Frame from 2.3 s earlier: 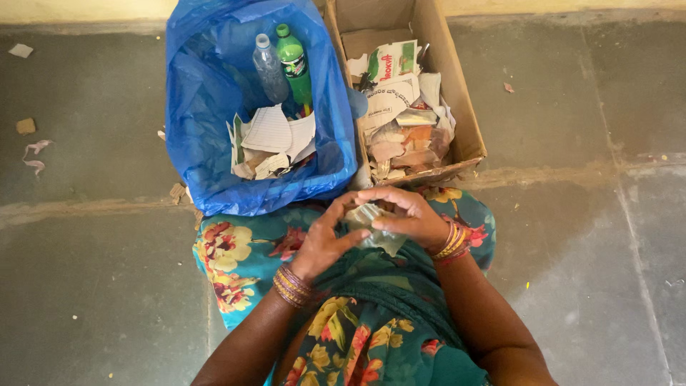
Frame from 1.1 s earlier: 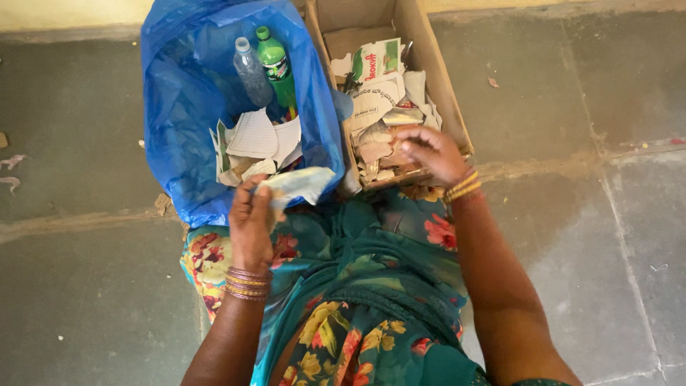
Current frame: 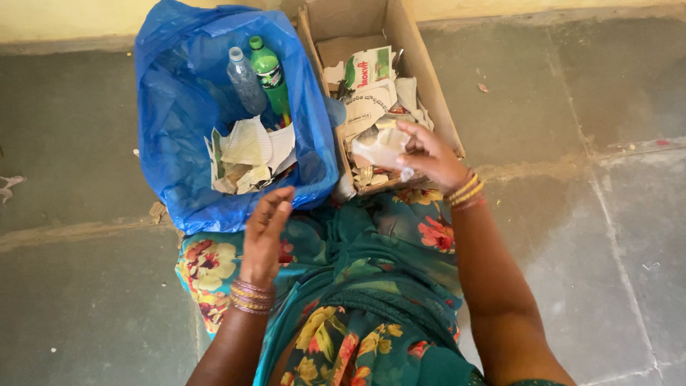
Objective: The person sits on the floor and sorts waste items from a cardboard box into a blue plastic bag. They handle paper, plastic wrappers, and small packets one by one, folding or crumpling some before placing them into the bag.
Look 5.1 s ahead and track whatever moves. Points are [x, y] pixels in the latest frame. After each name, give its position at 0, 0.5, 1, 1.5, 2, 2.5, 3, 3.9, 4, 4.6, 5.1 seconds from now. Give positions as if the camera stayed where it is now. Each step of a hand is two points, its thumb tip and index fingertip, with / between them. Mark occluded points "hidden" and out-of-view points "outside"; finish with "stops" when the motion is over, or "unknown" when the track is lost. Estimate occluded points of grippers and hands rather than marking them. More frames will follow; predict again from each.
clear plastic scrap: [383, 149] [346, 207] [336, 203] [346, 228] [363, 225] [352, 239] [364, 227] [327, 205] [302, 190] hidden hidden
torn white printed paper sheet: [367, 107] [367, 107] [367, 107] [367, 107] [367, 107] [367, 107] [367, 107] [367, 107] [367, 107] [367, 107] [390, 119]
left hand: [285, 207]/[289, 193] [324, 218]/[325, 210] [308, 214]/[310, 211] [324, 222]/[323, 203] [349, 243]/[350, 237] [351, 248]/[354, 240] [347, 252]/[354, 251] [305, 217]/[313, 207] [285, 207]/[287, 190] [274, 199]/[265, 176] [277, 204]/[268, 179]
right hand: [399, 163]/[396, 127] [361, 219]/[350, 179] [348, 238]/[346, 192] [357, 209]/[354, 204] [365, 198]/[360, 203] [346, 213]/[349, 215] [364, 195]/[358, 199] [371, 183]/[368, 186] [395, 161]/[391, 153] [386, 124]/[388, 107] [412, 116]/[421, 114]

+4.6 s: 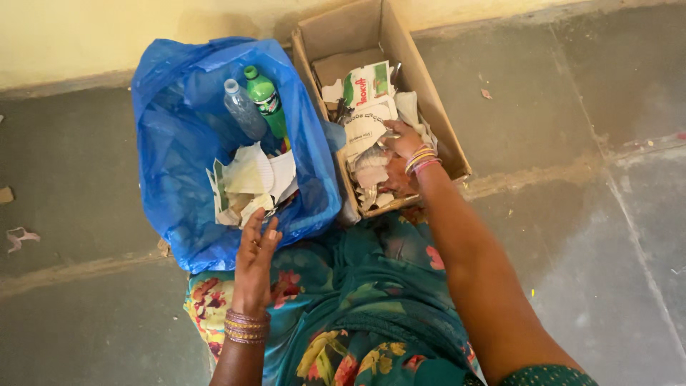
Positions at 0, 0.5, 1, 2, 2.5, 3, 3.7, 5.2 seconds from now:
torn white printed paper sheet: [368, 125] [385, 138] [380, 160] [341, 201] [346, 221] [345, 224] [243, 191] [257, 178]
left hand: [272, 232]/[263, 208] [276, 236]/[266, 211] [301, 238]/[301, 218] [313, 238]/[314, 234] [311, 246]/[314, 239] [302, 242]/[311, 230] [237, 234]/[232, 215] [286, 235]/[289, 221]
right hand: [383, 141]/[384, 124] [407, 133]/[417, 129] [420, 165]/[420, 156] [390, 203]/[387, 191] [394, 195]/[389, 183] [401, 192]/[395, 189] [437, 170]/[433, 164] [385, 204]/[385, 187]

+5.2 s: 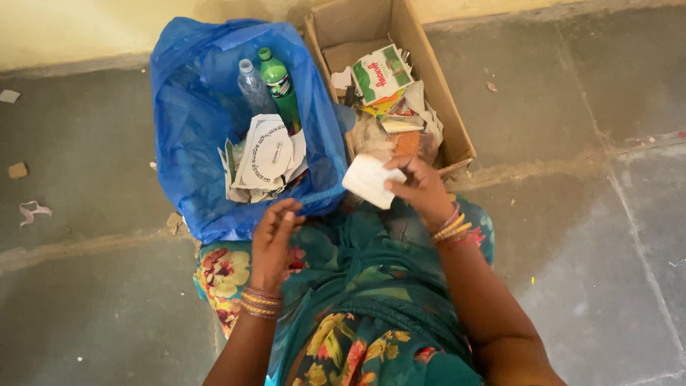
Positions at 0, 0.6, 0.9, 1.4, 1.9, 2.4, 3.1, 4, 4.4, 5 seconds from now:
small white lined paper piece: [372, 180] [350, 237] [342, 222] [350, 230] [344, 221] [347, 221] [268, 182] [259, 127] stops
small pinkish plastic film: hidden hidden hidden hidden hidden hidden hidden [384, 149] [406, 142] [431, 136]
left hand: [290, 214]/[292, 200] [335, 232]/[339, 229] [325, 223]/[323, 219] [339, 237]/[336, 221] [331, 233]/[315, 202] [339, 241]/[337, 213] [284, 219]/[257, 193] [292, 226]/[280, 199] [297, 224]/[288, 201] [300, 229]/[299, 211]
right hand: [388, 187]/[389, 170] [368, 222]/[362, 198] [357, 238]/[353, 203] [362, 224]/[359, 212] [364, 235]/[353, 215] [368, 231]/[358, 202] [398, 155]/[393, 142] [397, 156]/[389, 149] [425, 147]/[421, 128] [433, 135]/[438, 127]

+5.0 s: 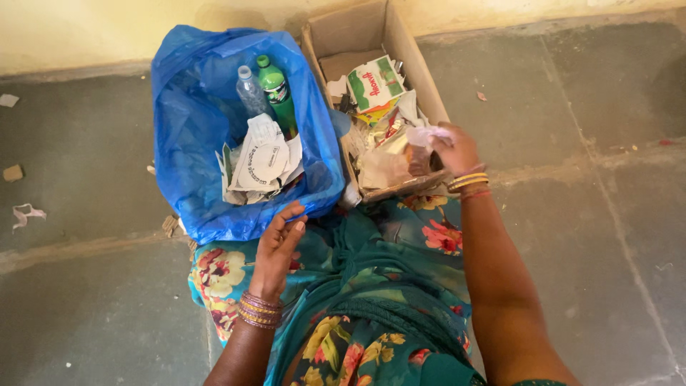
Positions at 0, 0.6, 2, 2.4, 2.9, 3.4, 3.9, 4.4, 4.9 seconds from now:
small pinkish plastic film: [427, 137] [348, 213] [354, 228] [341, 227] [280, 192] hidden hidden hidden hidden
bubble wrap piece: hidden hidden hidden hidden hidden hidden [396, 147] [358, 216] [356, 214]
left hand: [300, 227]/[299, 209] [342, 227]/[340, 212] [344, 227]/[346, 223] [333, 227]/[335, 225] [264, 209]/[244, 187] [284, 214]/[275, 192] [305, 219]/[306, 201] [338, 238]/[319, 200] [339, 234]/[338, 231]
right hand: [429, 137]/[434, 129] [354, 218]/[349, 215] [350, 229]/[347, 214] [347, 239]/[341, 219] [394, 165]/[389, 159] [394, 166]/[394, 158] [414, 159]/[411, 154] [393, 195]/[381, 192] [390, 192]/[385, 197]

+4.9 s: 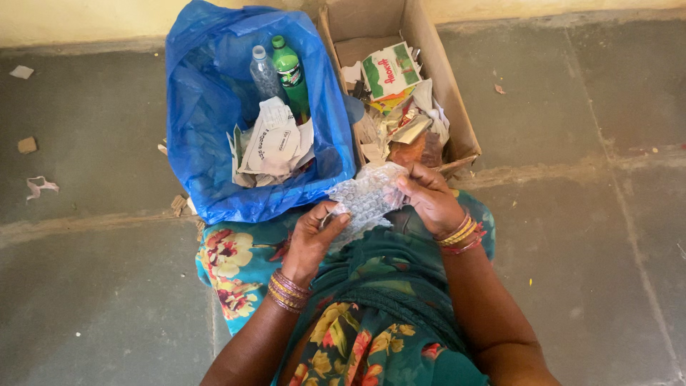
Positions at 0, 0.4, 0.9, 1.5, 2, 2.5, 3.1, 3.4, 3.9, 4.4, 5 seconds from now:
bubble wrap piece: [366, 198] [364, 201] [355, 214] [350, 216] [340, 219] [282, 178] [248, 160] stops
narrow white paper scrap: hidden hidden hidden hidden hidden hidden hidden hidden [365, 176] [351, 218] [349, 217]
left hand: [347, 218]/[346, 215] [345, 218]/[346, 215] [342, 221]/[339, 202] [325, 208]/[327, 203] [322, 213]/[322, 207] [262, 189]/[258, 180] [257, 195]/[250, 178] [264, 196]/[260, 179] [329, 208]/[328, 190] [341, 215]/[341, 213] [331, 215]/[338, 209]
right hand: [401, 179]/[396, 184] [397, 187]/[385, 175] [362, 231]/[349, 208] [369, 217]/[360, 204] [358, 220]/[352, 216] [415, 156]/[410, 153] [373, 186]/[367, 173] [380, 168]/[382, 162] [388, 186]/[382, 178] [361, 222]/[358, 216] [364, 216]/[358, 212]

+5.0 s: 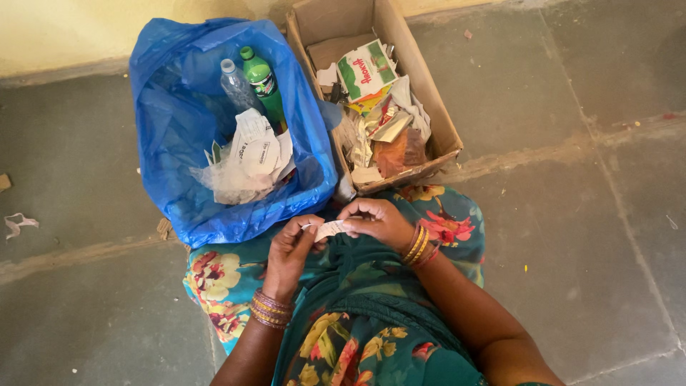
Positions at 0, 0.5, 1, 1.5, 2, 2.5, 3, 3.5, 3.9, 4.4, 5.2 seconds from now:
narrow white paper scrap: [331, 228] [338, 223] [277, 191] [286, 181] stops
red and yellow foil wrapper strip: hidden hidden hidden hidden [377, 143] [389, 122] [327, 244] [346, 240] [381, 206] [383, 209] [373, 196]
left hand: [314, 227]/[321, 221] [313, 228]/[323, 224] [259, 210]/[261, 200] [272, 214]/[259, 192] [277, 215]/[269, 193] [301, 221]/[310, 213] [330, 220]/[336, 210] [354, 246]/[362, 243] [345, 243]/[355, 243] [343, 243]/[354, 232] [321, 229]/[331, 215]
right hand: [347, 225]/[342, 221] [356, 215]/[349, 211] [390, 162]/[389, 154] [369, 173]/[361, 161] [383, 151]/[386, 142] [396, 137]/[394, 130] [340, 246]/[332, 243] [357, 220]/[348, 211] [400, 182]/[400, 177] [425, 171]/[424, 170] [429, 170]/[427, 162]

